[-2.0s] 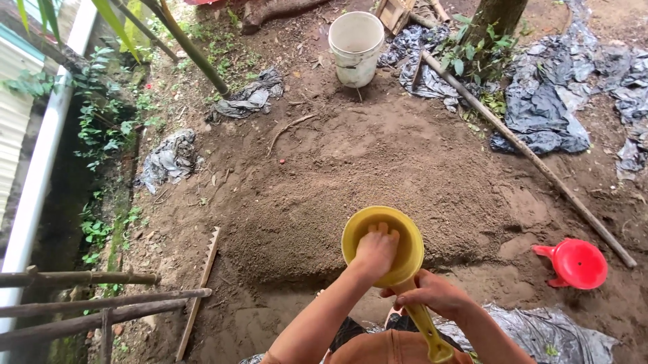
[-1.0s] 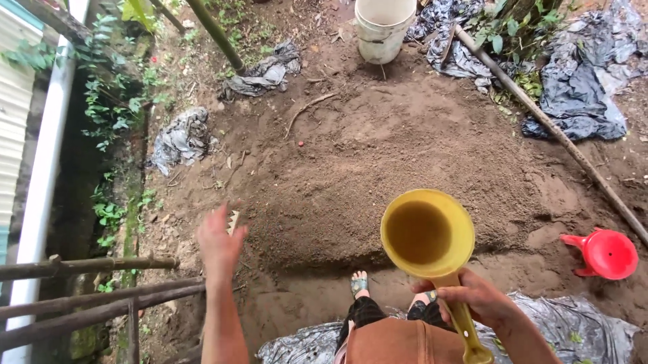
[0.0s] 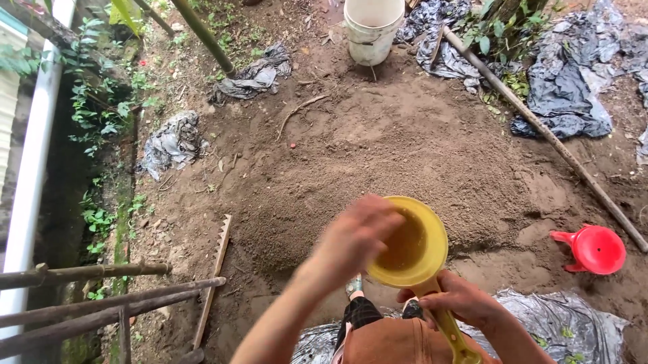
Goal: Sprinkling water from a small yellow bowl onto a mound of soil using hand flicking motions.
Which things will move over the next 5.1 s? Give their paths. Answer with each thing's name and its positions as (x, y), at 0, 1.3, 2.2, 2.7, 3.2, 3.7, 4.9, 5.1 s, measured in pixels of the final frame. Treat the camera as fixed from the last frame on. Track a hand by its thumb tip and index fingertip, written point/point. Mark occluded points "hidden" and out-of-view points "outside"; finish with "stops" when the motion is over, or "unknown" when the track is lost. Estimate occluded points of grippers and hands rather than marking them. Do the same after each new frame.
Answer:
yellow plastic water dipper with handle: (404, 242) (427, 248) (461, 242) (465, 241) (475, 239) (477, 239) (543, 246) (546, 247)
left hand: (380, 241)/(398, 217) (415, 264)/(431, 241) (460, 254)/(456, 252) (477, 256)/(487, 241) (332, 172)/(327, 148) (465, 250)/(463, 254) (476, 244)/(476, 213) (537, 260)/(531, 259)
right hand: (419, 304)/(403, 288) (438, 320)/(418, 298) (472, 312)/(448, 293) (476, 312)/(453, 293) (487, 312)/(457, 290) (486, 312)/(459, 292) (564, 318)/(528, 296) (569, 319)/(531, 297)

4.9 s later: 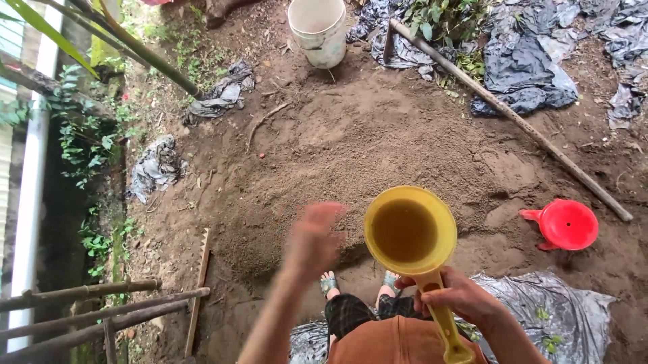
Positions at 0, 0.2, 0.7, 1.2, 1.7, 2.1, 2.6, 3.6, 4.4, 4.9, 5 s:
yellow plastic water dipper with handle: (410, 231) (412, 232) (420, 233) (413, 233) (394, 237) (401, 241) (413, 235) (410, 235) (361, 216) (329, 202) (322, 199)
left hand: (341, 236)/(342, 207) (412, 245)/(409, 244) (407, 247)/(425, 228) (233, 174)/(226, 163) (390, 250)/(398, 236) (360, 254)/(378, 225) (284, 213)/(272, 181) (256, 244)/(265, 220) (375, 251)/(386, 257) (341, 235)/(355, 232) (333, 231)/(346, 231)
right hand: (420, 299)/(402, 281) (423, 299)/(404, 282) (424, 301)/(408, 285) (418, 303)/(399, 285) (399, 307)/(386, 287) (403, 312)/(388, 294) (413, 304)/(398, 288) (415, 307)/(399, 292) (363, 280)/(359, 271) (348, 276)/(353, 278) (352, 267)/(351, 268)

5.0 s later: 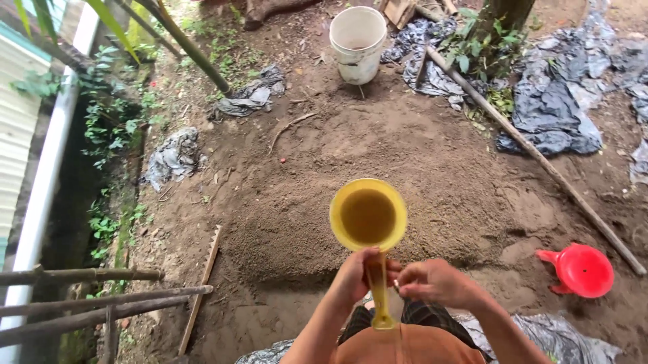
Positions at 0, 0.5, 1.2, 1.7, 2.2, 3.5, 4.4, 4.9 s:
yellow plastic water dipper with handle: (369, 216) (377, 225) (322, 251) (285, 295) (315, 272) (314, 286) (320, 284) (321, 291)
left hand: (378, 249)/(389, 251) (356, 243)/(394, 262) (326, 274)/(344, 287) (314, 324)/(312, 334) (338, 311)/(333, 319) (341, 318)/(340, 329) (347, 319)/(347, 327) (348, 322)/(346, 334)
right hand: (399, 289)/(397, 290) (365, 226)/(372, 238) (305, 245)/(298, 244) (300, 217)/(291, 210) (316, 279)/(318, 277) (339, 248)/(324, 235) (345, 243)/(343, 242) (392, 205)/(387, 194)

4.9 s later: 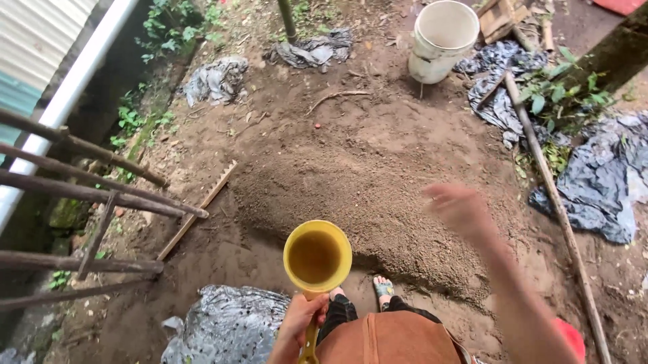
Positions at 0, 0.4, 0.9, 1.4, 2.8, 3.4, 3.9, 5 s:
yellow plastic water dipper with handle: (317, 257) (326, 251) (272, 257) (263, 262) (351, 271) (378, 263) (332, 280) (427, 269)
left hand: (330, 295)/(325, 304) (338, 291)/(332, 297) (291, 294)/(286, 303) (275, 301)/(271, 307) (357, 316)/(351, 321) (387, 313)/(379, 318) (344, 319)/(341, 323) (429, 318)/(422, 315)
right hand: (424, 206)/(424, 194) (328, 262)/(321, 258) (262, 248)/(257, 248) (263, 254)/(251, 243) (381, 271)/(370, 263) (413, 259)/(415, 274) (437, 256)/(436, 249) (538, 293)/(546, 304)

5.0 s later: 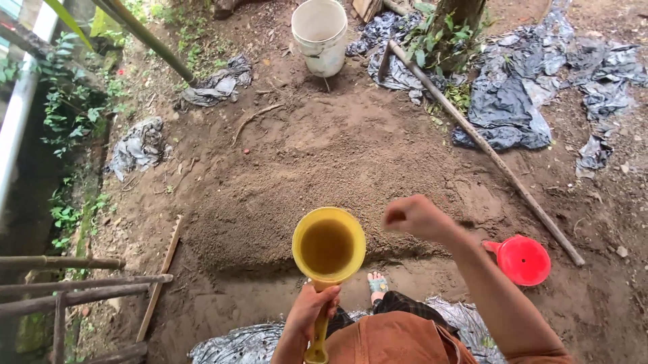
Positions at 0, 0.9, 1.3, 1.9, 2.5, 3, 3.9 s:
yellow plastic water dipper with handle: (329, 246) (331, 259) (263, 280) (216, 274) (235, 241) (249, 254) (298, 232)
left hand: (342, 290)/(339, 290) (346, 300)/(342, 303) (282, 314)/(279, 320) (232, 307)/(228, 315) (247, 278)/(242, 286) (264, 288)/(261, 294) (311, 273)/(309, 276)
right hand: (394, 228)/(399, 235) (338, 268)/(337, 266) (154, 229)/(158, 249) (179, 243)/(172, 244) (197, 232)/(188, 231) (270, 153)/(266, 157) (308, 179)/(308, 182)

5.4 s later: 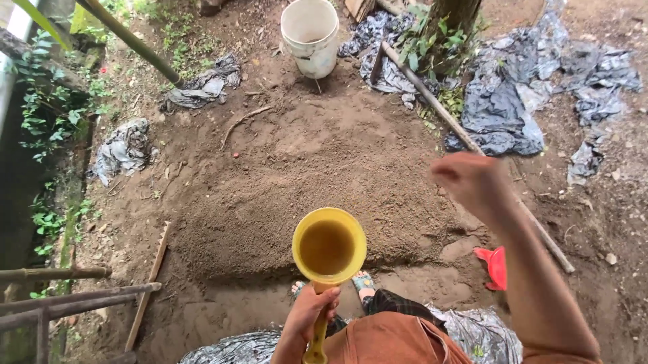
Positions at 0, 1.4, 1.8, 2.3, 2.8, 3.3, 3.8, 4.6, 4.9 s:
yellow plastic water dipper with handle: (329, 247) (332, 260) (331, 262) (344, 261) (323, 269) (329, 259) (284, 262) (238, 285) (224, 283)
left hand: (341, 292)/(338, 289) (343, 308)/(339, 311) (341, 309)/(337, 311) (353, 306)/(350, 305) (335, 313)/(332, 312) (340, 305)/(335, 309) (301, 308)/(298, 312) (245, 330)/(240, 333) (229, 328)/(225, 331)
right hand: (434, 177)/(433, 174) (442, 163)/(442, 155) (364, 230)/(369, 243) (348, 246)/(349, 259) (441, 163)/(437, 156) (334, 274)/(333, 270) (286, 289)/(291, 290) (234, 289)/(227, 284) (201, 304)/(186, 294)

